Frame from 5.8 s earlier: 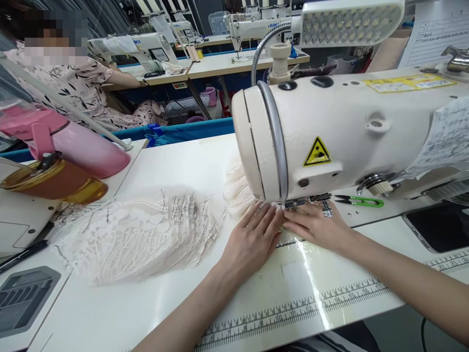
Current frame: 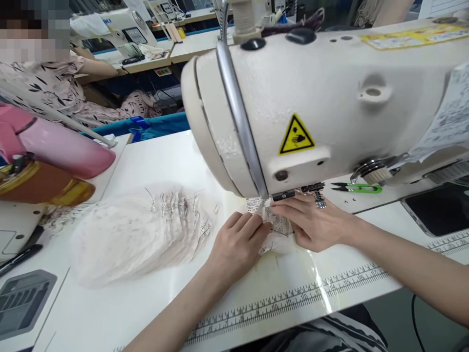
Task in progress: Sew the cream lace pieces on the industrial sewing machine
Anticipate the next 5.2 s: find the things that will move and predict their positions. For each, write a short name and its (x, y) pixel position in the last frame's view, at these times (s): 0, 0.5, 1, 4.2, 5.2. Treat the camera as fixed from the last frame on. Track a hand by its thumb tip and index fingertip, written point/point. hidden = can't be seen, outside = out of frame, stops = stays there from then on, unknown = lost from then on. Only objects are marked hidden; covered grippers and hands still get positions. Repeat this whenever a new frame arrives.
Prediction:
cream lace piece: (272, 229) (268, 225) (270, 225) (266, 219) (268, 217)
left hand: (261, 231)/(270, 228) (258, 229)/(267, 226) (256, 224)/(266, 226) (265, 230)/(283, 210) (264, 225)/(273, 204)
right hand: (294, 224)/(274, 211) (291, 212)/(282, 219) (283, 219)/(279, 222) unknown

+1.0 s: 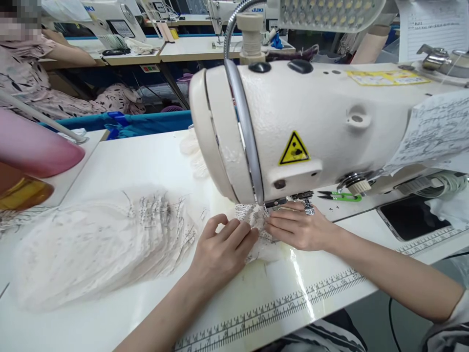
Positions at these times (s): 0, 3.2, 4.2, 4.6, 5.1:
cream lace piece: (260, 233) (256, 226) (258, 224) stops
left hand: (246, 231)/(256, 234) (254, 238)/(273, 217) (254, 233)/(264, 211) (258, 234)/(265, 213) (259, 232)/(266, 212)

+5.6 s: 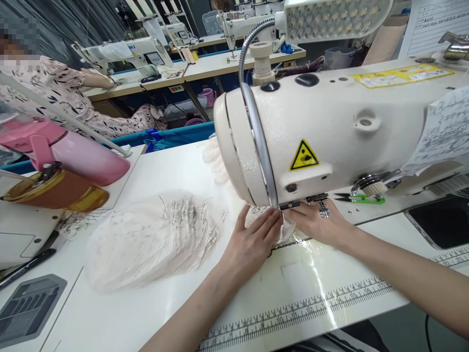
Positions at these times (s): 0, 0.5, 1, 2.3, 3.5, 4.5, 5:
cream lace piece: (277, 225) (275, 225) (265, 222) (269, 228) (272, 226) (266, 215) (270, 218)
left hand: (274, 232)/(284, 218) (260, 229)/(271, 231) (267, 237)/(275, 236) (267, 243)/(278, 216) (275, 239)/(283, 214) (275, 237)/(283, 229) (268, 231)/(274, 227)
right hand: (301, 211)/(289, 209) (298, 215)/(283, 216) (290, 228)/(283, 233) (285, 239)/(278, 245) (294, 226)/(286, 236) unknown

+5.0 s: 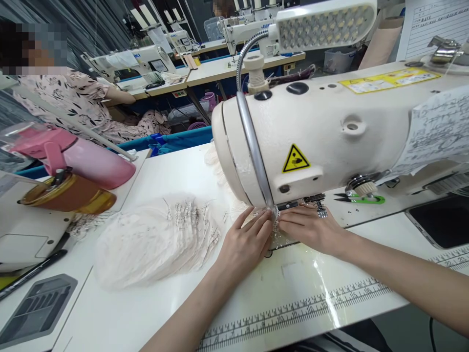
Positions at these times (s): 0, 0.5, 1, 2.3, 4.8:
cream lace piece: (270, 219) (269, 217) (267, 216) (266, 215) (248, 208)
cream lace piece: (135, 244) (135, 244) (135, 244) (135, 244) (25, 303)
left hand: (269, 232)/(275, 228) (273, 234)/(282, 219) (277, 235)/(284, 217) (276, 231)/(278, 210) outside/(3, 264)
right hand: (288, 222)/(280, 228) (298, 213)/(286, 218) (294, 209)/(283, 214) (287, 220)/(280, 213) unknown

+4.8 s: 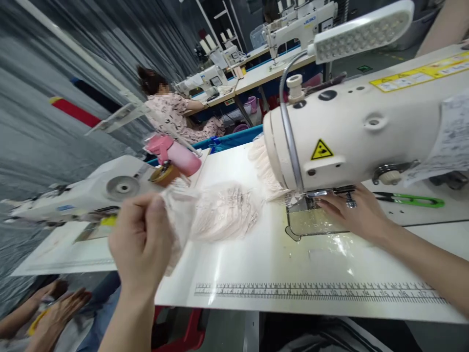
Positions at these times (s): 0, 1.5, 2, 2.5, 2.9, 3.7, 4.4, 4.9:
cream lace piece: (177, 217) (308, 240) (308, 239) (310, 234) (304, 224) (304, 218) stops
left hand: (159, 199)/(163, 202) (316, 220)/(315, 202) (316, 219)/(314, 201) (316, 231)/(316, 226) (290, 252)/(297, 248) (306, 228)/(309, 232) (296, 231)/(310, 226) (293, 231)/(313, 224)

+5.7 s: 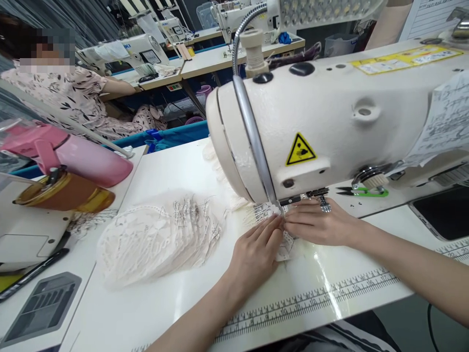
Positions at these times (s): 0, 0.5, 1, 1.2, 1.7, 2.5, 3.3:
cream lace piece: (276, 227) (273, 227) (276, 224) (277, 224) (278, 222) (275, 221) (269, 218)
left hand: (268, 244)/(285, 236) (263, 239)/(276, 226) (261, 235)/(277, 221) (270, 235)/(282, 214) (276, 235)/(285, 212) (266, 232)/(281, 215) (268, 232)/(279, 211)
right hand: (297, 219)/(290, 225) (288, 223)/(282, 227) (299, 214)/(285, 217) (300, 211)/(288, 214) unknown

